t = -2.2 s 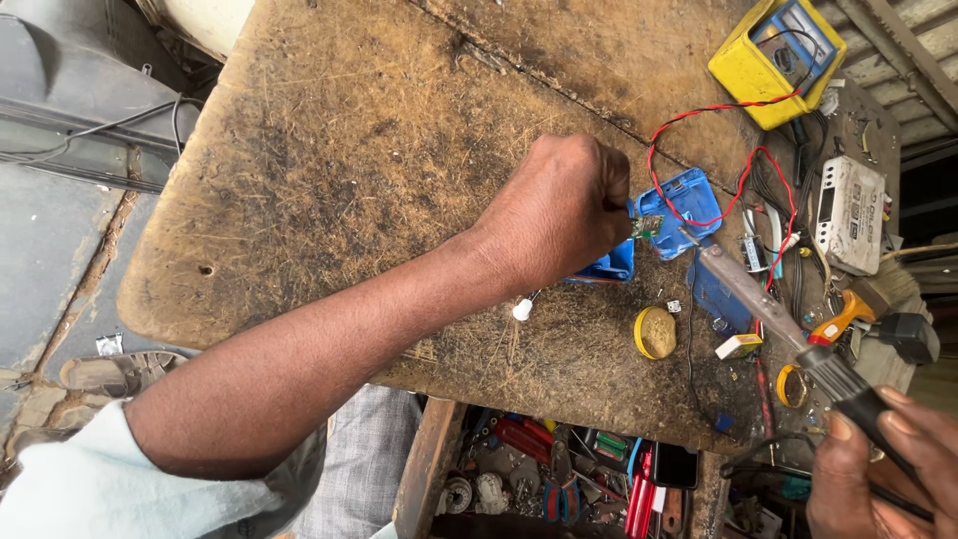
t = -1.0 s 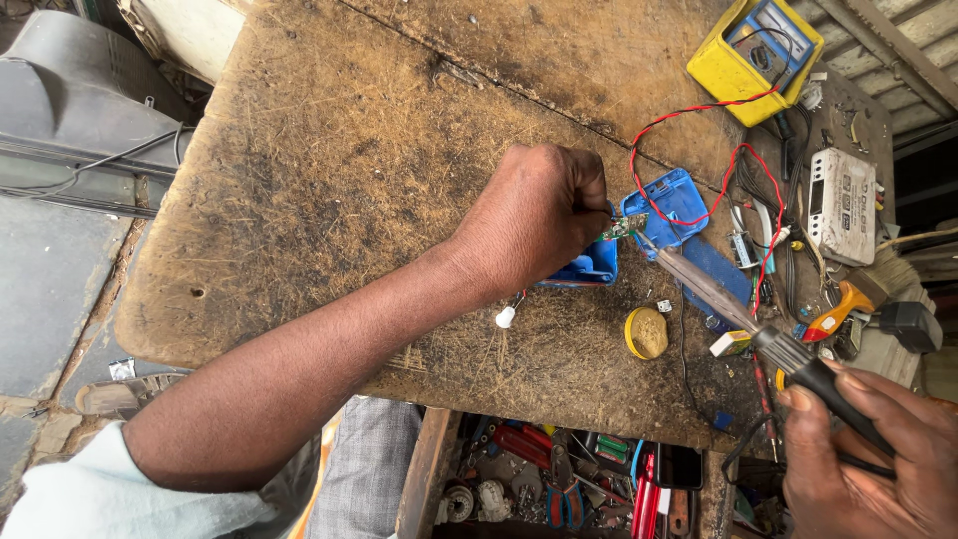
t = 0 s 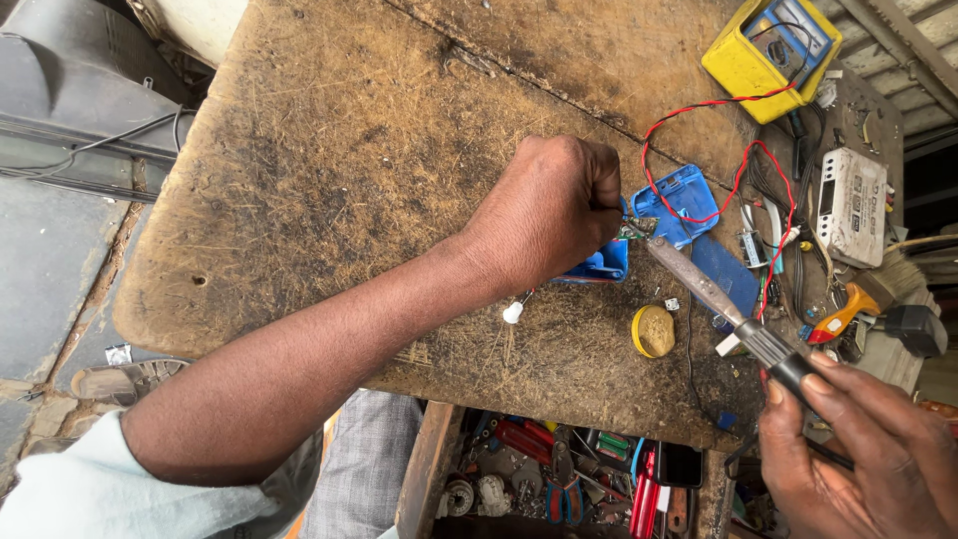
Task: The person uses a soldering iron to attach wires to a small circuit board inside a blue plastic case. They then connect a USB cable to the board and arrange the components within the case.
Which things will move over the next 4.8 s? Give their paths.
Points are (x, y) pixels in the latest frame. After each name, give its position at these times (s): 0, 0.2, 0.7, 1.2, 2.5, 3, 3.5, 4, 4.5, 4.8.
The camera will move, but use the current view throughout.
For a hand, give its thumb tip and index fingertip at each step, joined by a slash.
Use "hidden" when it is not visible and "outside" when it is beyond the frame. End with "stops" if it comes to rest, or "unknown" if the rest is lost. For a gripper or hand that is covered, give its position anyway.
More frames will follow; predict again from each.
soldering iron with black handle: (742, 326) (735, 330) (732, 333) (759, 346) (727, 346) (803, 376) (783, 390) (759, 378) (748, 357) (728, 352)
right hand: (771, 404)/(820, 372) (762, 403)/(815, 379) (753, 411)/(789, 398) (780, 424)/(840, 404) (742, 424)/(753, 422) (858, 451)/(833, 425) (830, 468)/(848, 451) (809, 432)/(824, 421) (781, 426)/(817, 415) (757, 428)/(801, 416)

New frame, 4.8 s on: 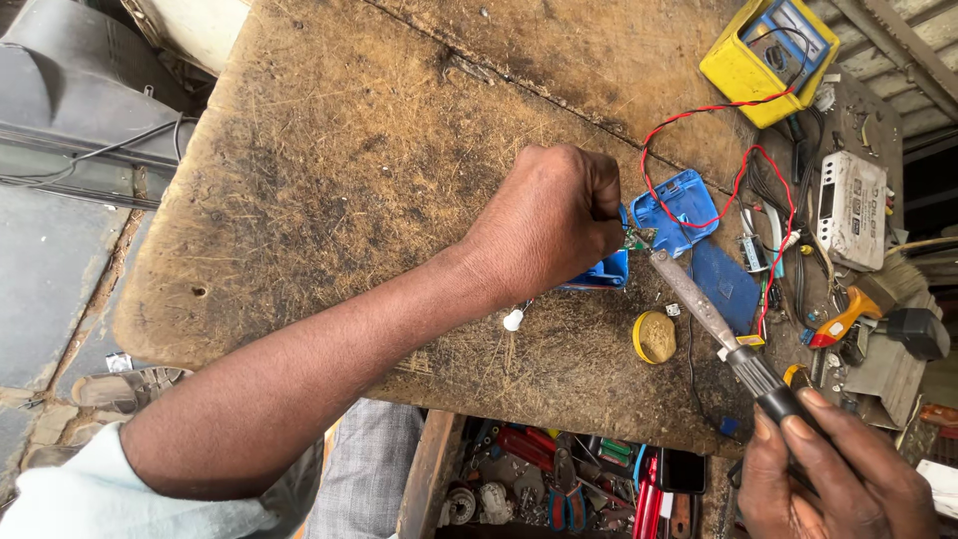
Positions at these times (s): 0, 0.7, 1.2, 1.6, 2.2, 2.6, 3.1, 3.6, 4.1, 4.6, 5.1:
soldering iron with black handle: (733, 349) (721, 346) (719, 342) (772, 356) (781, 380) (765, 375) (758, 362) (749, 351) (739, 344) (740, 343) (752, 344)
right hand: (764, 425)/(808, 412) (757, 433)/(772, 417) (748, 437)/(757, 419) (785, 464)/(816, 435) (851, 448)/(835, 422) (846, 473)/(830, 426) (791, 443)/(846, 429) (785, 425)/(839, 411) (776, 423)/(819, 418) (770, 425)/(794, 423) (792, 432)/(815, 425)

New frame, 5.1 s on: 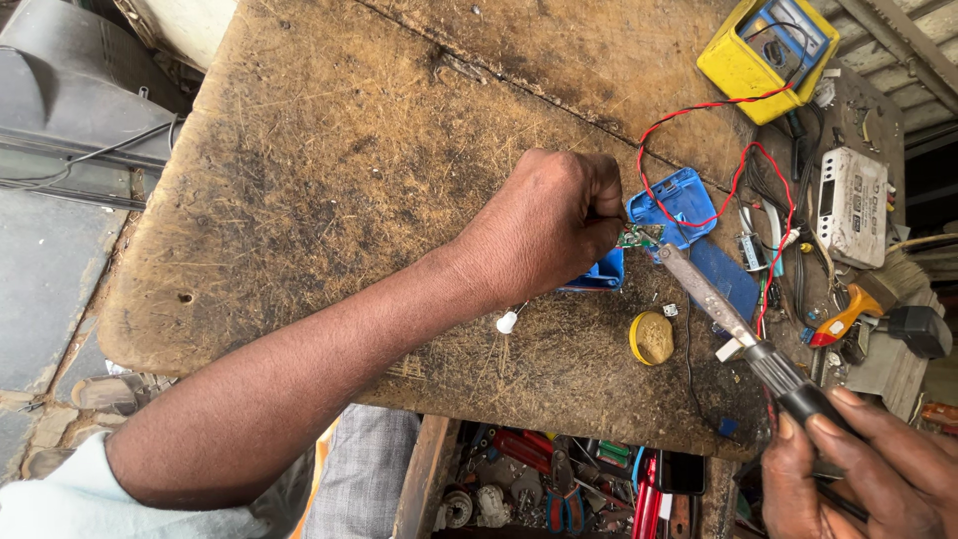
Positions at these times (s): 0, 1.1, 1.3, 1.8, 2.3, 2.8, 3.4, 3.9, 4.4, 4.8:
soldering iron with black handle: (753, 344) (729, 337) (735, 337) (732, 342) (732, 337) (738, 323) (744, 320) (819, 343) (916, 392) (882, 402)
right hand: (794, 433)/(817, 426) (771, 423)/(803, 406) (773, 422)/(816, 407) (769, 420)/(805, 405) (765, 415)/(795, 395) (787, 400)/(815, 387) (796, 399)/(835, 366) (843, 402)/(883, 385) (878, 448)/(884, 439) (864, 445)/(862, 437)

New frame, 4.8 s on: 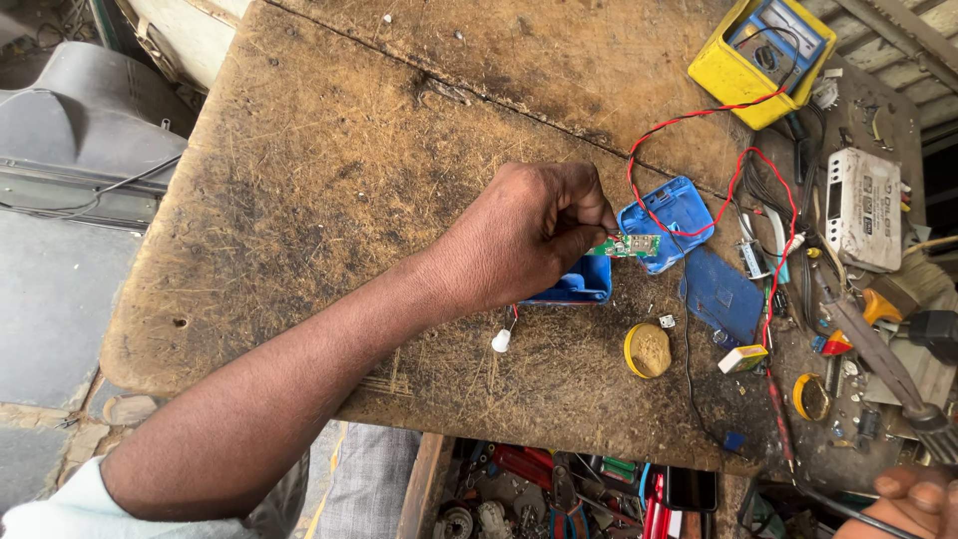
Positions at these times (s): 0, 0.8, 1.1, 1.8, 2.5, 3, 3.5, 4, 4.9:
soldering iron with black handle: (918, 409) (888, 414) (889, 414) (886, 417) (907, 426) (893, 390) (872, 334) (836, 238) (727, 189)
small green circuit board: (626, 246) (630, 248) (633, 248) (636, 252) (633, 253) (629, 254) (620, 254) (626, 257) (609, 262)
left hand: (593, 234)/(581, 233) (593, 235)/(584, 235) (593, 235)/(584, 233) (598, 246)/(585, 240) (596, 249)/(581, 243) (591, 251)/(581, 249) (594, 246)/(575, 247) (598, 248)/(593, 235) (596, 252)/(604, 238)
right hand: (899, 455)/(898, 446) (902, 455)/(889, 447) (907, 454)/(888, 446) (919, 451)/(889, 443) (906, 457)/(876, 454) unknown

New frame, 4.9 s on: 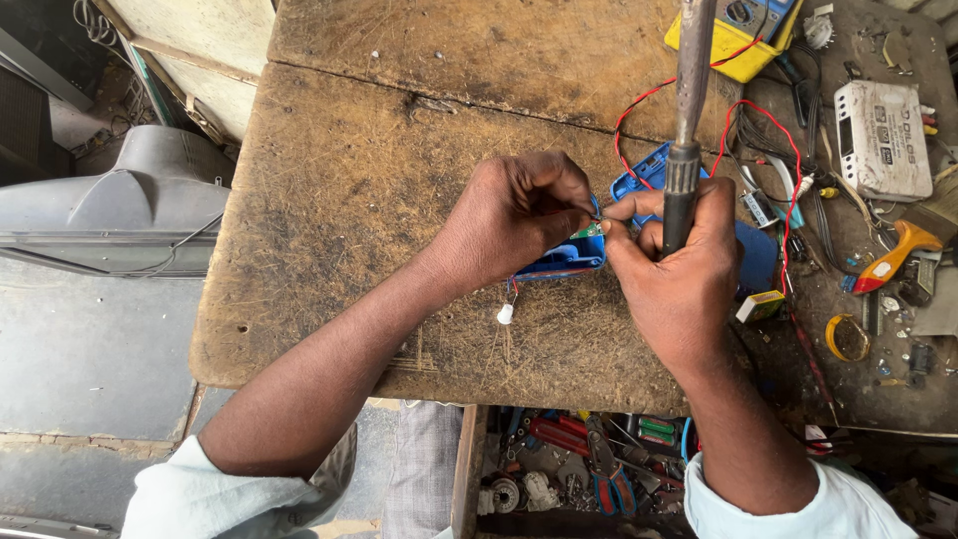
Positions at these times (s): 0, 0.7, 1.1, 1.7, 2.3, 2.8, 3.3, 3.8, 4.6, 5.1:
soldering iron with black handle: (684, 147) (712, 161) (710, 152) (717, 148) (715, 148) (716, 148) (711, 146) (710, 148) (751, 334) (686, 333)
left hand: (580, 222)/(583, 209) (579, 224)/(585, 216) (578, 226)/(584, 217) (575, 222)/(580, 214) (574, 223)/(577, 213) (575, 222)/(572, 209) (572, 223)/(567, 209) (570, 221)/(565, 208) (567, 222)/(559, 207) (569, 223)/(556, 209)
right hand: (614, 223)/(664, 205) (621, 232)/(682, 208) (617, 229)/(680, 205) (620, 226)/(679, 205) (616, 228)/(676, 204) (618, 227)/(675, 203) (614, 227)/(673, 205) (614, 227)/(671, 205) (787, 397)/(830, 371) (699, 394)/(738, 377)

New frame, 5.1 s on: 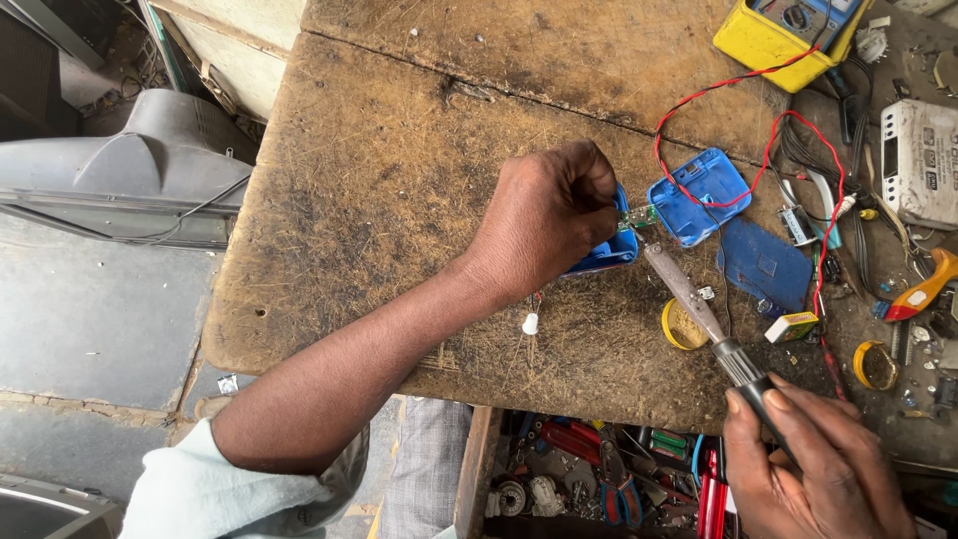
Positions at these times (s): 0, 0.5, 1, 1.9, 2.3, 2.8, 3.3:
soldering iron with black handle: (720, 341) (707, 334) (681, 336) (701, 344) (835, 396) (939, 417) hidden
right hand: (729, 404)/(775, 391) (716, 398)/(753, 380) (684, 401)/(709, 386) (711, 421)/(753, 414) (820, 464)/(896, 460) (874, 441)/(939, 438) (901, 395)/(951, 386)

